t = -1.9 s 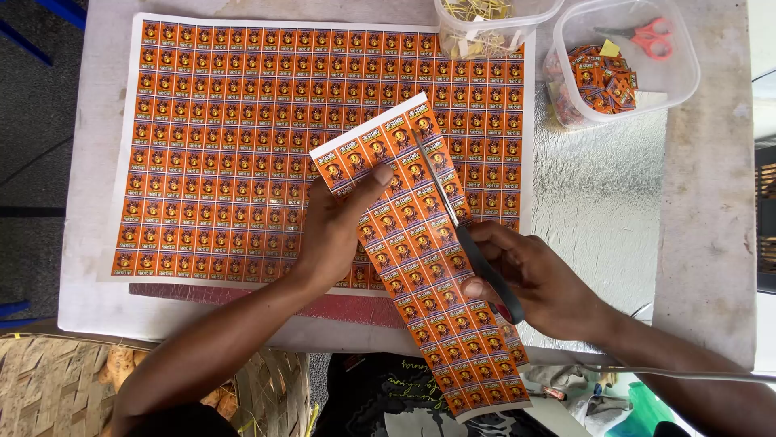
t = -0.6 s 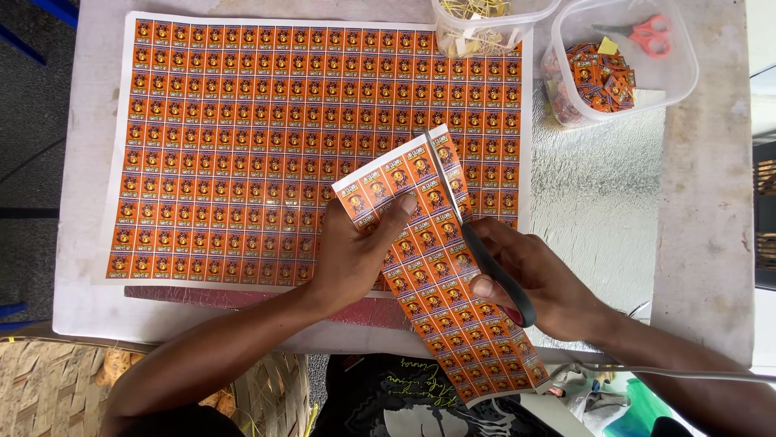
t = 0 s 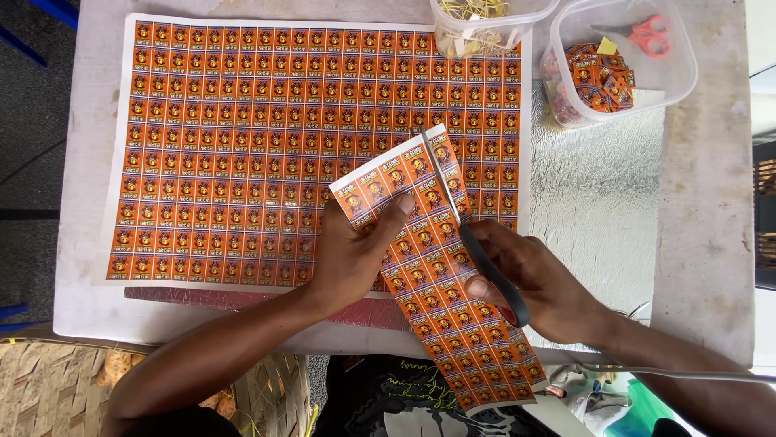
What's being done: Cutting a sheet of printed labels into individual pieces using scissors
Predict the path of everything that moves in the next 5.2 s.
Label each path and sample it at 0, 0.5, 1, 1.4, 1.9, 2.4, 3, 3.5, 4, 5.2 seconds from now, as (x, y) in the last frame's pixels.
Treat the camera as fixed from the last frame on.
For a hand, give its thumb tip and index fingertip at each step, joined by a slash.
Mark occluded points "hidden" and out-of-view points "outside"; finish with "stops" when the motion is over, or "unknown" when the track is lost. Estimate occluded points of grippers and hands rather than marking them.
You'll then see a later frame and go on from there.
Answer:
black-handled scissors: (464, 229) (464, 229) (462, 228) (461, 227) (470, 232) (471, 226) (469, 224) (466, 222) (464, 220) (545, 157)
wide piece of orange label sheet: (433, 267) (431, 268) (431, 267) (430, 268) (434, 272) (436, 273) (436, 274) (434, 273) (434, 273) (318, 239)
left hand: (408, 195)/(415, 180) (411, 194)/(417, 179) (412, 194)/(416, 179) (406, 199)/(415, 183) (411, 204)/(420, 190) (420, 205)/(425, 191) (422, 204)/(427, 191) (422, 203)/(427, 187) (415, 200)/(418, 185) (431, 224)/(454, 188)
right hand: (469, 280)/(451, 251) (464, 280)/(445, 248) (465, 279)/(446, 249) (466, 286)/(452, 251) (481, 282)/(456, 251) (476, 273)/(453, 246) (471, 270)/(451, 242) (469, 272)/(451, 243) (469, 273)/(452, 246) (556, 220)/(498, 179)

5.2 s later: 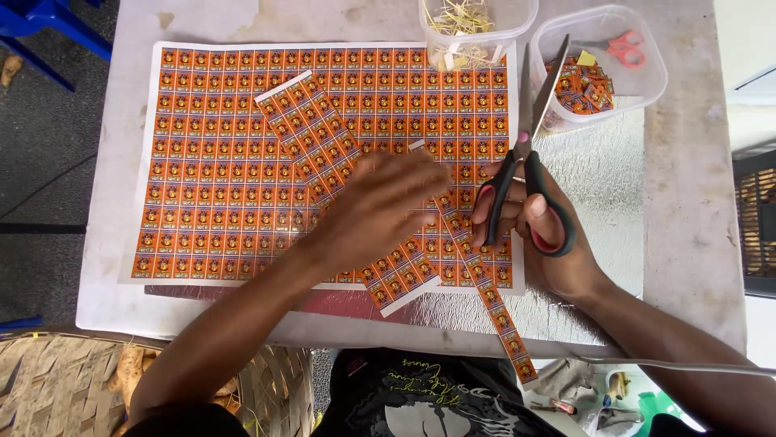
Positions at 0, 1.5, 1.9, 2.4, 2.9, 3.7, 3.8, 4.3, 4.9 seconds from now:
black-handled scissors: (525, 149) (530, 143) (528, 142) (525, 142) (551, 158) (506, 167) (516, 156) (477, 193) (491, 162)
narrow strip of orange labels: (475, 265) (476, 296) (488, 255) (478, 199) (466, 202) (450, 179) (450, 179) (394, 196) (211, 157)
left hand: (430, 220)/(449, 185) (387, 250)/(402, 206) (401, 199)/(398, 198) (395, 208)/(380, 193) (410, 216)/(398, 203) (387, 179)/(369, 116) (384, 178)/(367, 115) (311, 127)/(315, 126) (338, 192)/(349, 185)
right hand: (536, 200)/(487, 174) (533, 198)/(498, 166) (530, 201)/(495, 168) (527, 198)/(491, 167) (515, 193)/(543, 157) (494, 227)/(502, 181) (499, 215)/(506, 176) (475, 258)/(467, 208) (493, 218)/(475, 183)

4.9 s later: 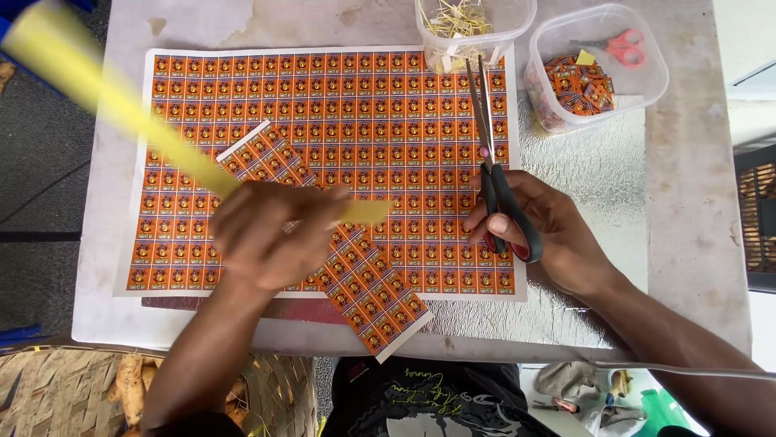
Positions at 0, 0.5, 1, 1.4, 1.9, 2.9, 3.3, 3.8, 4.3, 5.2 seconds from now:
black-handled scissors: (490, 166) (466, 203) (457, 214) (454, 216) (453, 215) (451, 221) (444, 231) stops
narrow strip of orange labels: (200, 170) (309, 225) (304, 224) (304, 226) (306, 225) (302, 243) (296, 253) stops
left hand: (333, 201)/(344, 195) (392, 186)/(390, 198) (376, 174)/(380, 186) (376, 176)/(380, 189) (378, 179)/(382, 191) (387, 185)/(394, 191) (387, 186)/(393, 197) stops
right hand: (493, 224)/(474, 187) (469, 262)/(455, 214) (464, 271)/(450, 226) (461, 273)/(447, 228) (461, 271)/(446, 226) (460, 275)/(445, 230) (452, 286)/(435, 246) (453, 283)/(435, 243) stops

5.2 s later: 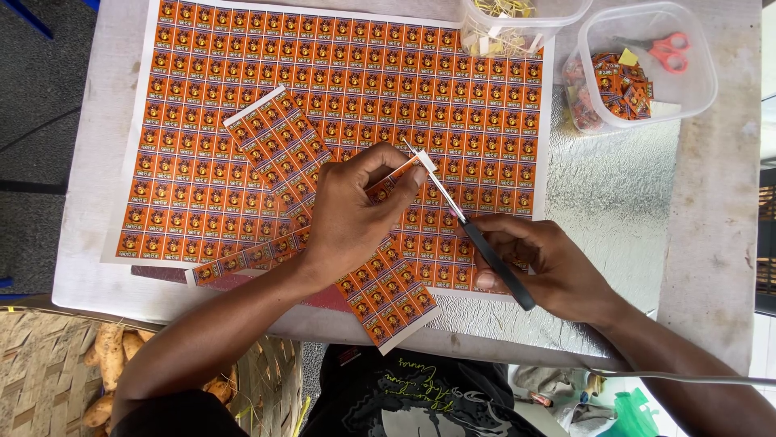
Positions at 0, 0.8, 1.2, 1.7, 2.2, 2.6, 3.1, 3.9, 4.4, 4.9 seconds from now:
black-handled scissors: (467, 225) (466, 223) (467, 223) (465, 222) (466, 224) (465, 222) (465, 224) (466, 224) (466, 222) (488, 198)
narrow strip of orange labels: (309, 235) (309, 236) (309, 235) (309, 237) (311, 241) (313, 241) (315, 243) (320, 244) (320, 244) (349, 200)
left hand: (413, 170)/(415, 182) (412, 171)/(414, 182) (413, 172)/(415, 183) (417, 172)/(417, 187) (422, 178)/(422, 195) (422, 178)/(422, 197) (427, 181)/(429, 199) (434, 190)/(436, 204) (437, 191)/(437, 208) (461, 247)/(442, 258)
right hand: (473, 281)/(454, 233) (474, 280)/(455, 236) (474, 281)/(456, 234) (475, 280)/(456, 232) (474, 282)/(455, 236) (475, 284)/(457, 237) (476, 282)/(458, 238) (476, 281)/(458, 234) (476, 280)/(457, 233) (486, 258)/(476, 217)

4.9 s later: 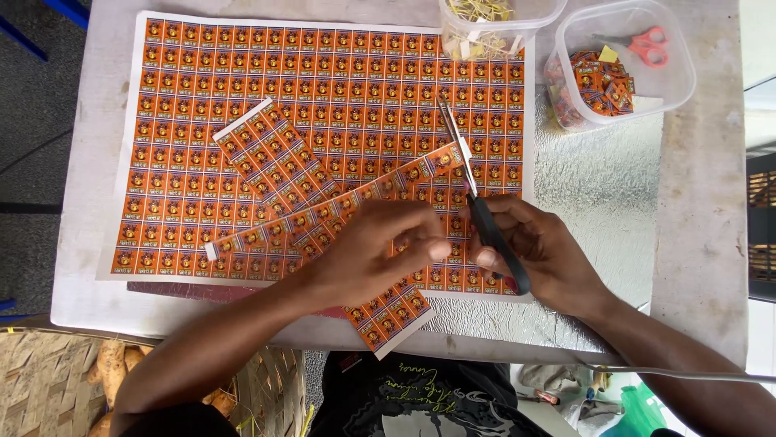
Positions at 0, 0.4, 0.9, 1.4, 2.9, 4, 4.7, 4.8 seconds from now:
black-handled scissors: (477, 199) (457, 226) (453, 231) (459, 234) (459, 228) stops
narrow strip of orange labels: (339, 205) (296, 156) (274, 158) (284, 123) (333, 116) stops
left hand: (449, 248)/(432, 260) (408, 186)/(410, 171) (355, 145)/(397, 175) (371, 155)/(379, 160) (412, 195)/(414, 191) stops
right hand: (476, 258)/(466, 218) (459, 284)/(450, 241) (455, 286)/(447, 245) (477, 288)/(451, 258) (473, 282)/(456, 243) stops

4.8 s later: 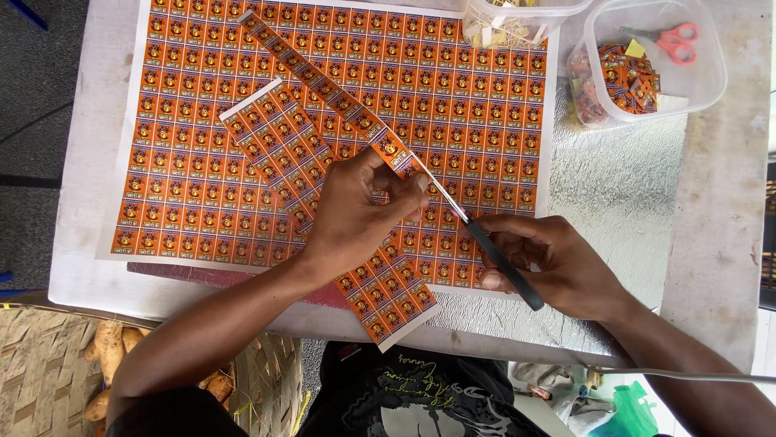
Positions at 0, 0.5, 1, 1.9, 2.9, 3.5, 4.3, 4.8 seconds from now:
narrow strip of orange labels: (342, 101) (342, 101) (350, 103) (348, 102) (354, 106) (353, 105) (370, 117) (369, 115)
left hand: (422, 184)/(424, 185) (424, 183)/(426, 184) (413, 170)/(423, 187) (416, 172)/(422, 193) (425, 177)/(430, 195) (422, 179)/(427, 197) (418, 173)/(419, 192) (421, 172)/(422, 194)

